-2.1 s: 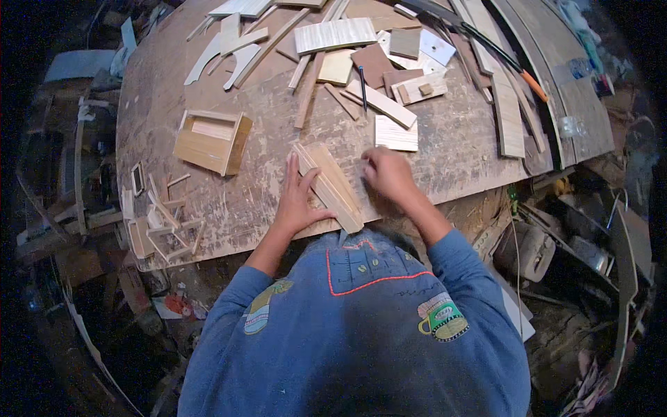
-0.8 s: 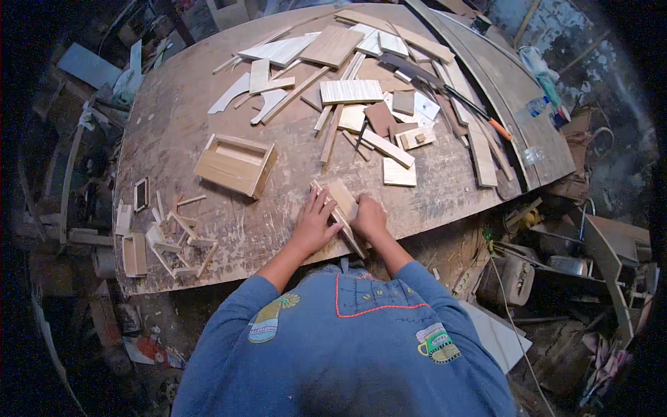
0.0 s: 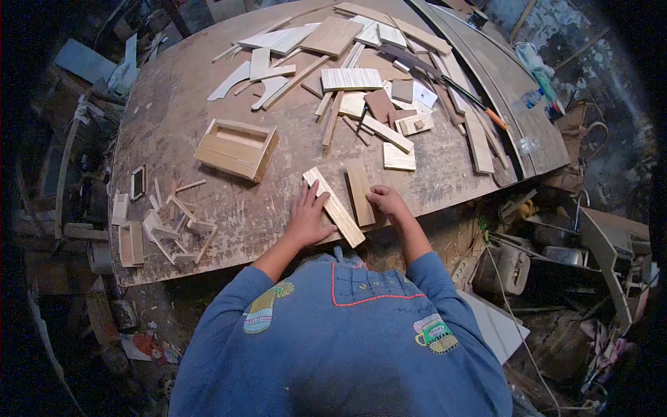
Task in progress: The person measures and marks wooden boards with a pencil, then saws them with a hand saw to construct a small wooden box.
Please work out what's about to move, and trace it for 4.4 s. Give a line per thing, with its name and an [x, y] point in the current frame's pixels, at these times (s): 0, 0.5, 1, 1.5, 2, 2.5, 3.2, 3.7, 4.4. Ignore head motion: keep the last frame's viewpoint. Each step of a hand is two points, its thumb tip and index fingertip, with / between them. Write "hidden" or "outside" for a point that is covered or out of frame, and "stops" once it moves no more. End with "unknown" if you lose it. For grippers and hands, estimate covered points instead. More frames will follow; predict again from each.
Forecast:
tan wooden board: [360, 192] [372, 190] [385, 184] [391, 169] [376, 163] [379, 166] [365, 168] [358, 179] [363, 196]
hand saw with black and orange handle: [442, 78] [442, 78] [442, 78] [442, 78] [442, 78] [444, 80] [431, 126] [411, 202] [403, 240]
left hand: [333, 226]/[328, 195] [361, 205]/[361, 198] [378, 196]/[377, 198] [390, 178]/[387, 180] [378, 171]/[377, 168] [377, 175]/[376, 170] [368, 177]/[365, 172] [362, 188]/[357, 180] [374, 205]/[364, 166]
right hand: [367, 196]/[365, 198] [382, 186]/[380, 186] [385, 200]/[384, 200] [397, 185]/[400, 183] [463, 148]/[462, 147] [470, 111]/[466, 97] [445, 166]/[441, 161] [422, 232]/[421, 220] [396, 256]/[406, 243]

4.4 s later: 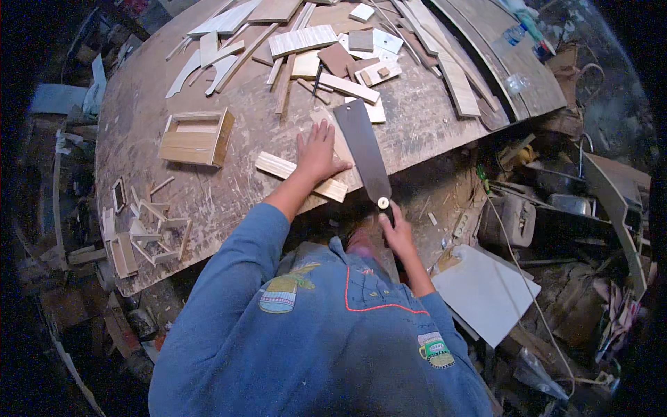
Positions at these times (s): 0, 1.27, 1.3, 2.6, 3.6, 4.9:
tan wooden board: [333, 158] [335, 147] [334, 145] [416, 133] hidden [420, 127]
hand saw with black and orange handle: [382, 200] [447, 229] [446, 227] [456, 198] [440, 191] [451, 188]
left hand: [348, 166]/[330, 127] [330, 148]/[320, 112] [330, 147]/[320, 111] [414, 160]/[411, 119] unknown
right hand: [379, 218]/[390, 202] [438, 239]/[442, 226] [438, 238]/[441, 224] [442, 202]/[456, 189] [427, 196]/[442, 181] [441, 205]/[444, 201]

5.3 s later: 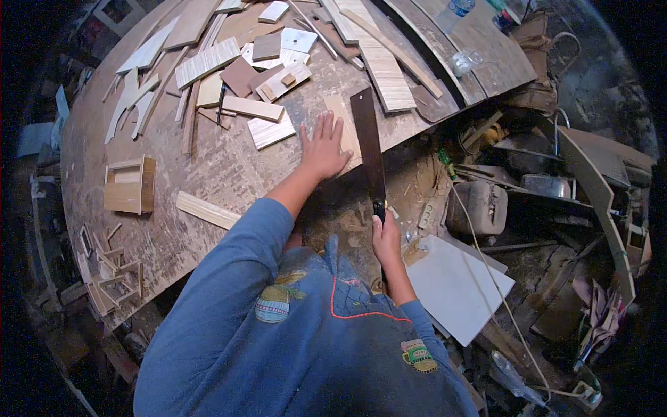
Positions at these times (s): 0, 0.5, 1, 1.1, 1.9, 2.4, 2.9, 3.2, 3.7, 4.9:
tan wooden board: [345, 129] [347, 128] [349, 141] [349, 145] [353, 142] [347, 132] stops
hand saw with black and orange handle: [378, 202] [378, 206] [375, 213] [374, 215] [378, 211] [381, 213] [378, 210] [375, 211] [391, 212] [369, 203]
left hand: [350, 155]/[338, 118] [354, 151]/[341, 101] [355, 166]/[344, 114] [354, 168]/[343, 114] [352, 163]/[355, 121] [358, 167]/[353, 131] [350, 159]/[343, 134] [348, 159]/[342, 135] [351, 168]/[347, 139] [349, 162]/[338, 131]
right hand: [375, 217]/[382, 211] [375, 220]/[374, 224] [371, 230]/[380, 225] [369, 231]/[379, 224] [374, 226]/[380, 223] [376, 227]/[383, 219] [376, 227]/[385, 223] [375, 229]/[384, 224] [385, 226]/[391, 221] [367, 221]/[378, 215]

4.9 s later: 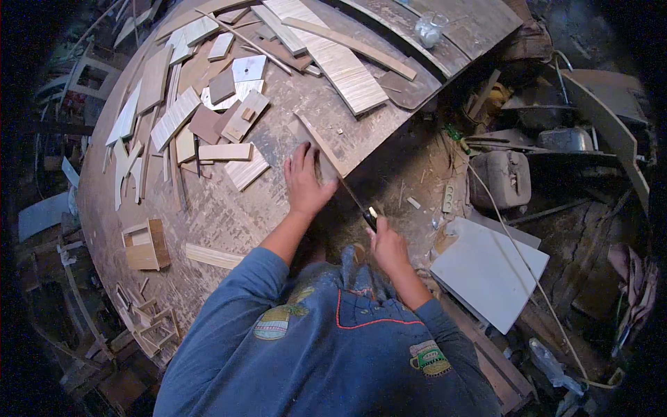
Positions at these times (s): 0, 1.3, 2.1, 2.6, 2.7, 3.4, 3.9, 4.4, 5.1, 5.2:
hand saw with black and orange handle: [368, 213] [376, 204] [372, 200] [369, 190] [368, 185] [366, 184] [364, 182] [360, 177] [364, 185] [365, 179]
right hand: [369, 232]/[379, 222] [375, 220]/[385, 213] [372, 218]/[382, 209] [370, 209]/[379, 202] [369, 205]/[378, 197] [367, 204]/[377, 195] [365, 201]/[375, 193] stops

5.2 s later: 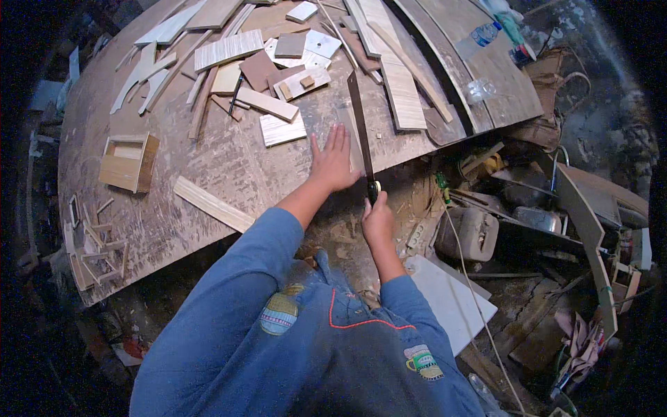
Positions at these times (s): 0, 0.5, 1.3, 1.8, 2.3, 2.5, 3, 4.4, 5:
tan wooden board: [351, 142] [350, 142] [349, 142] [349, 142] [350, 143] hidden hidden [345, 134] [356, 167]
hand saw with black and orange handle: [373, 186] [370, 198] [369, 198] [367, 190] [367, 193] [368, 194] [367, 188] [393, 229] [395, 191]
right hand: [366, 203]/[378, 200] [364, 211]/[375, 208] [364, 213]/[374, 210] [363, 208]/[374, 205] [362, 209]/[373, 207] [364, 210]/[374, 208] [362, 207]/[374, 203] [383, 240]/[390, 237] [375, 202]/[383, 202]

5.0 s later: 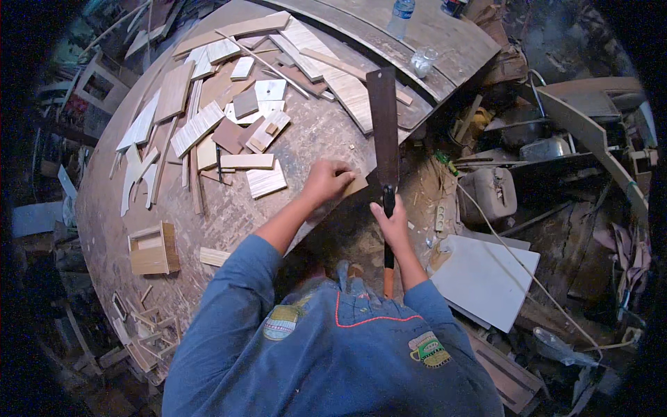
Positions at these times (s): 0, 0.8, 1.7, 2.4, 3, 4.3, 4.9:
tan wooden board: [346, 181] [358, 236] [350, 233] [338, 186] [327, 163] stops
hand saw with black and orange handle: [389, 188] [383, 176] [369, 174] [366, 198] [366, 211] [366, 220] [366, 219]
left hand: [352, 179]/[346, 176] [352, 209]/[348, 208] [343, 204]/[345, 201] [320, 168]/[320, 168] [331, 185]/[320, 160] [337, 192]/[320, 160] [340, 191]/[320, 155]
right hand: [374, 205]/[383, 202] [359, 206]/[372, 189] [351, 207]/[359, 193] [365, 210]/[373, 208] [365, 227]/[373, 223] [367, 235]/[376, 230] [364, 234]/[373, 228]

